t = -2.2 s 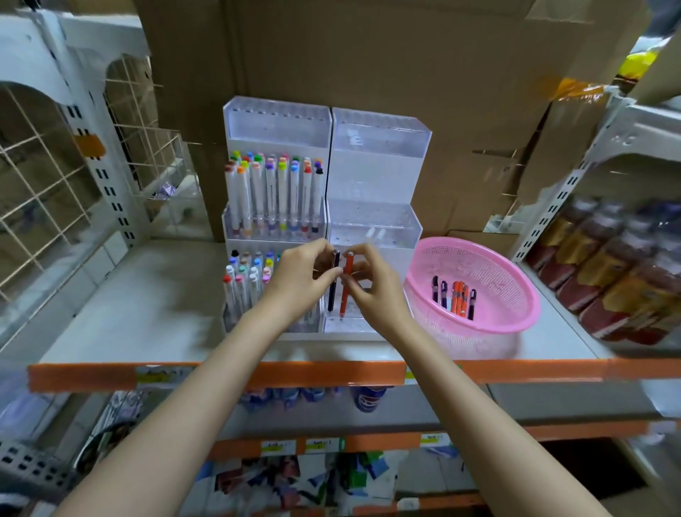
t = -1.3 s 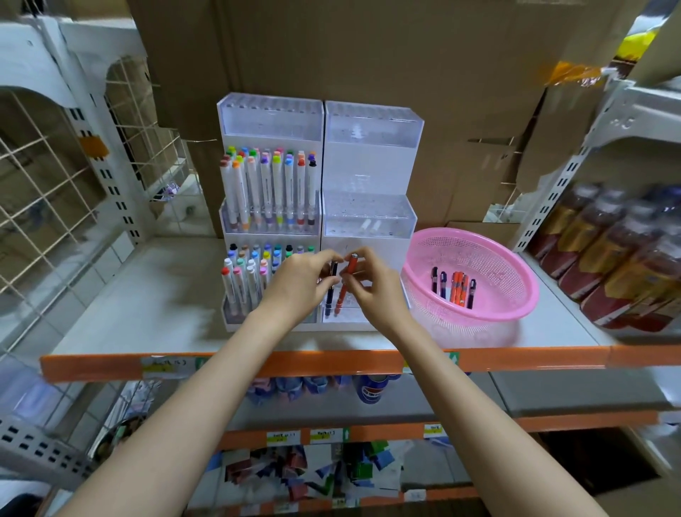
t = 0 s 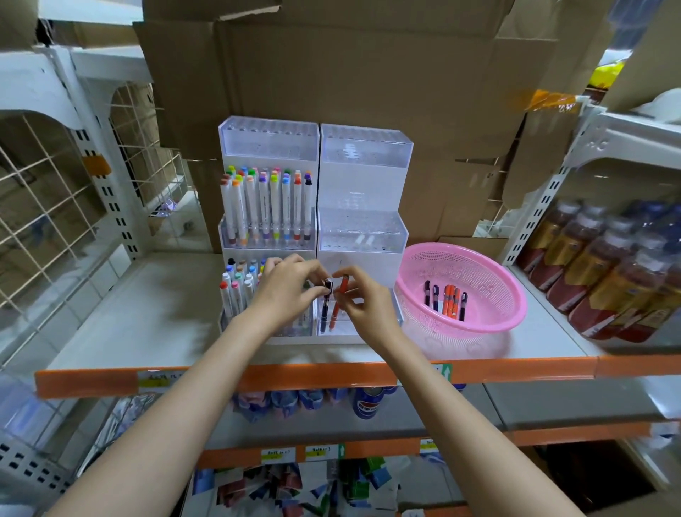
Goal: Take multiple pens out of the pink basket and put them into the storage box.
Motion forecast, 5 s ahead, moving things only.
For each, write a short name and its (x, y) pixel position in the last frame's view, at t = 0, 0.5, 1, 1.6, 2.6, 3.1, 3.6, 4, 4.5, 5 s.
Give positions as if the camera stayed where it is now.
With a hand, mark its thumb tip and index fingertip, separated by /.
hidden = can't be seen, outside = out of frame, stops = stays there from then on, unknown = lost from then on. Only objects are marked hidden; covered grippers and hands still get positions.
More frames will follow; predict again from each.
black pen: (427, 293) (427, 293) (427, 293) (427, 293) (427, 293) (427, 293) (427, 293) (427, 293) (434, 296) (442, 284)
red pen: (455, 304) (455, 304) (455, 304) (455, 304) (455, 304) (455, 304) (455, 304) (455, 304) (463, 307) (466, 288)
left hand: (329, 284)/(327, 275) (327, 283)/(324, 279) (328, 283)/(325, 279) (331, 281)/(329, 272) (330, 275)/(328, 267) (425, 285)/(421, 275) (445, 293)/(441, 283) (429, 296)/(428, 292) (437, 294)/(431, 284) (442, 284)/(438, 273)
right hand: (337, 294)/(333, 279) (331, 290)/(329, 282) (334, 291)/(337, 286) (333, 295)/(337, 285) (342, 296)/(348, 289) (429, 287)/(431, 284) (467, 297)/(464, 287) (458, 297)/(457, 290) (454, 297)/(463, 295) (457, 285)/(463, 285)

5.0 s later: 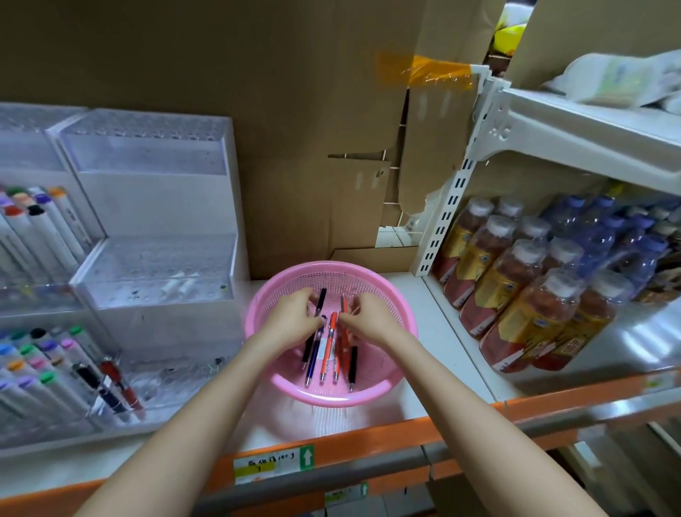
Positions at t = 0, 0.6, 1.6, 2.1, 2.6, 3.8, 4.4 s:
black pen: (314, 325) (270, 296) (105, 368) (112, 382) (127, 393) (128, 397) (131, 397)
red pen: (345, 328) (294, 309) (126, 371) (126, 381) (132, 382) (145, 382) (143, 386)
left hand: (321, 320)/(318, 305) (289, 277)/(281, 278) (131, 339)/(119, 333) (134, 356)/(122, 349) (148, 368)/(128, 354) (134, 380)/(143, 365) (137, 382)/(139, 366)
right hand: (343, 318)/(347, 319) (302, 284)/(304, 277) (151, 339)/(149, 330) (149, 349)/(144, 342) (152, 353)/(151, 343) (150, 361)/(154, 348) (149, 367)/(148, 355)

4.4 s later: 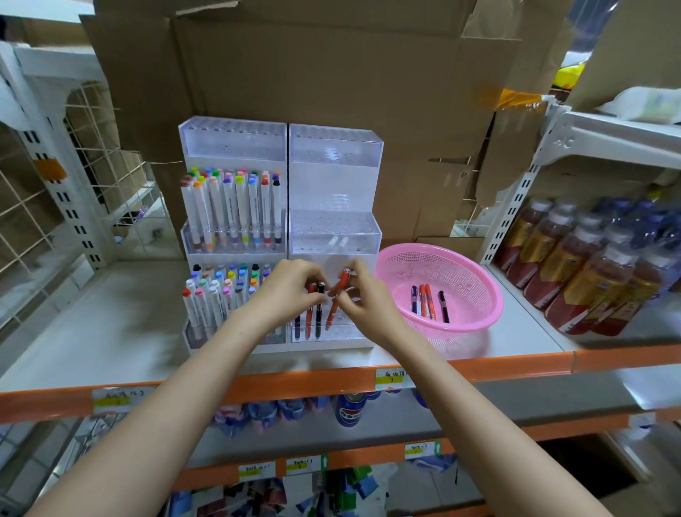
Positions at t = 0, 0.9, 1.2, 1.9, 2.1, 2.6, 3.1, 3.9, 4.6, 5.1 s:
red pen: (337, 298) (331, 306) (330, 306) (332, 309) stops
dark blue pen: (414, 300) (414, 300) (414, 300) (414, 300) (414, 300) (414, 300) (414, 300) (412, 308) (421, 280) (383, 252)
red pen: (430, 303) (430, 303) (430, 303) (430, 303) (430, 303) (430, 303) (430, 303) (427, 322) (441, 286) (394, 258)
left hand: (329, 298)/(329, 288) (324, 294)/(327, 276) (324, 294)/(326, 275) (326, 289)/(327, 281) (326, 289)/(328, 280) (373, 265)/(371, 260) (424, 292)/(419, 281) (414, 299)/(414, 295) (424, 267)/(433, 246) (391, 237)/(396, 215)
right hand: (337, 288)/(341, 278) (332, 295)/(331, 286) (332, 298)/(331, 289) (330, 298)/(331, 297) (330, 298)/(328, 299) (365, 285)/(364, 279) (441, 296)/(438, 282) (431, 297)/(435, 295) (438, 276)/(430, 257) (390, 241)/(390, 222)

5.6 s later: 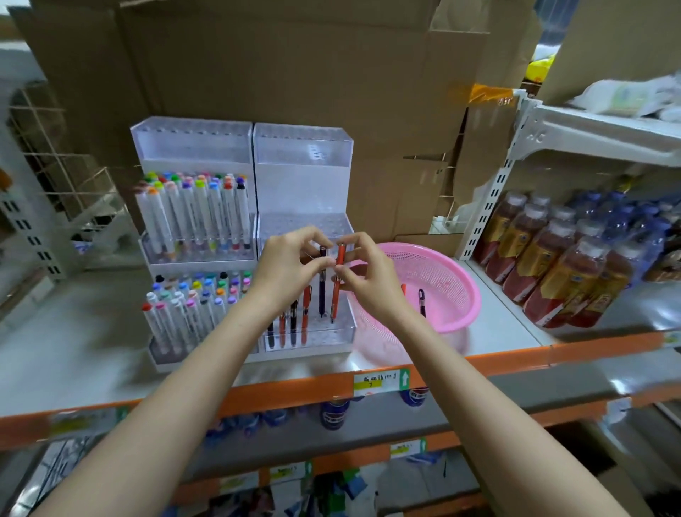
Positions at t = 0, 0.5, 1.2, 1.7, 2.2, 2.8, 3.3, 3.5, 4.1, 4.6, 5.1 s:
dark blue pen: (322, 281) (317, 291) (315, 309) (315, 314) (314, 316) (315, 316) stops
red pen: (337, 282) (331, 283) (331, 290) (330, 291) (329, 295) (329, 310) (328, 315) stops
red pen: (403, 290) (403, 290) (403, 290) (403, 290) (403, 290) (403, 290) (403, 290) (403, 290) (403, 290) (403, 290) (400, 318)
left hand: (336, 261)/(331, 249) (333, 268)/(327, 261) (328, 288)/(322, 277) (329, 297)/(325, 284) (328, 295)/(322, 285) (325, 297)/(317, 288) (325, 296)/(319, 283) (334, 293)/(331, 279) (362, 275)/(354, 267) (407, 295)/(407, 284) (411, 301)/(406, 281)
right hand: (337, 265)/(339, 246) (331, 268)/(331, 249) (331, 276)/(331, 255) (330, 277)/(330, 255) (329, 281)/(330, 261) (328, 301)/(333, 286) (325, 306)/(331, 291) (328, 306)/(332, 289) (361, 287)/(359, 277) (430, 300)/(420, 290) (417, 294)/(413, 282)

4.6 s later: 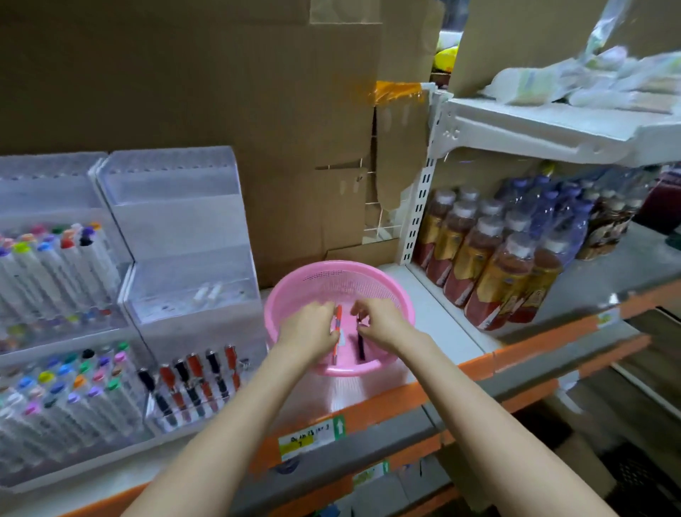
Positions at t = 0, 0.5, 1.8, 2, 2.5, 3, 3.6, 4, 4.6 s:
red pen: (336, 334) (336, 348) (283, 290) (250, 303) (240, 334) (241, 354) (243, 368) (243, 376) (245, 376)
black pen: (361, 339) (362, 339) (303, 293) (271, 309) (258, 335) (261, 341) (258, 346) stops
left hand: (335, 327)/(335, 312) (347, 326)/(340, 302) (279, 259)/(285, 244) (246, 268)/(252, 251) (241, 301)/(246, 288) (246, 323)/(246, 310) (250, 336)/(249, 325) (250, 347)/(247, 336) (251, 355)/(245, 338)
right hand: (363, 325)/(352, 314) (353, 316)/(349, 301) (305, 276)/(298, 252) (273, 289)/(273, 262) (259, 314)/(261, 285) (260, 320)/(262, 291) (254, 325)/(257, 296) (257, 324)/(256, 296) (257, 329)/(256, 302)

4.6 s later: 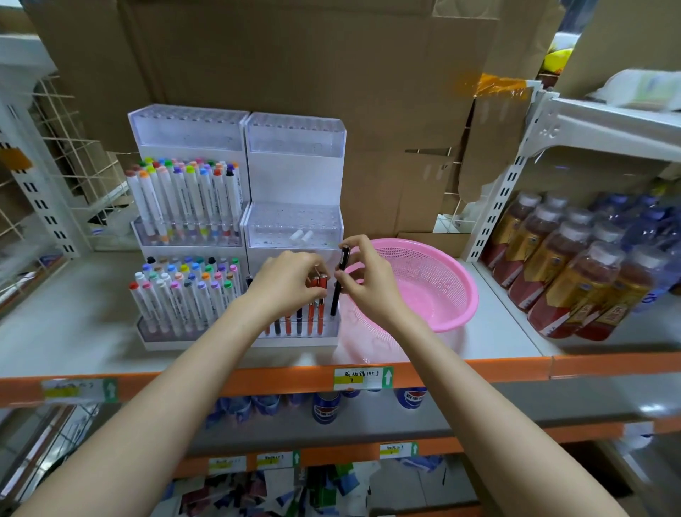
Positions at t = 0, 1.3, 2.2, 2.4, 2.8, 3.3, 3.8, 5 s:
black pen: (339, 281) (331, 304) (332, 305) (331, 305) (326, 308) stops
left hand: (329, 290)/(326, 277) (324, 284)/(323, 280) (321, 286)/(320, 280) (321, 287)/(320, 279) (315, 290)/(312, 278) (299, 288)/(298, 274) (283, 292)/(286, 277) (255, 291)/(262, 274)
right hand: (338, 271)/(341, 248) (329, 298)/(331, 283) (328, 298)/(325, 294) (326, 298)/(326, 294) (317, 298)/(319, 284) (307, 291)/(308, 276) (296, 291)/(297, 277) (262, 286)/(263, 274)

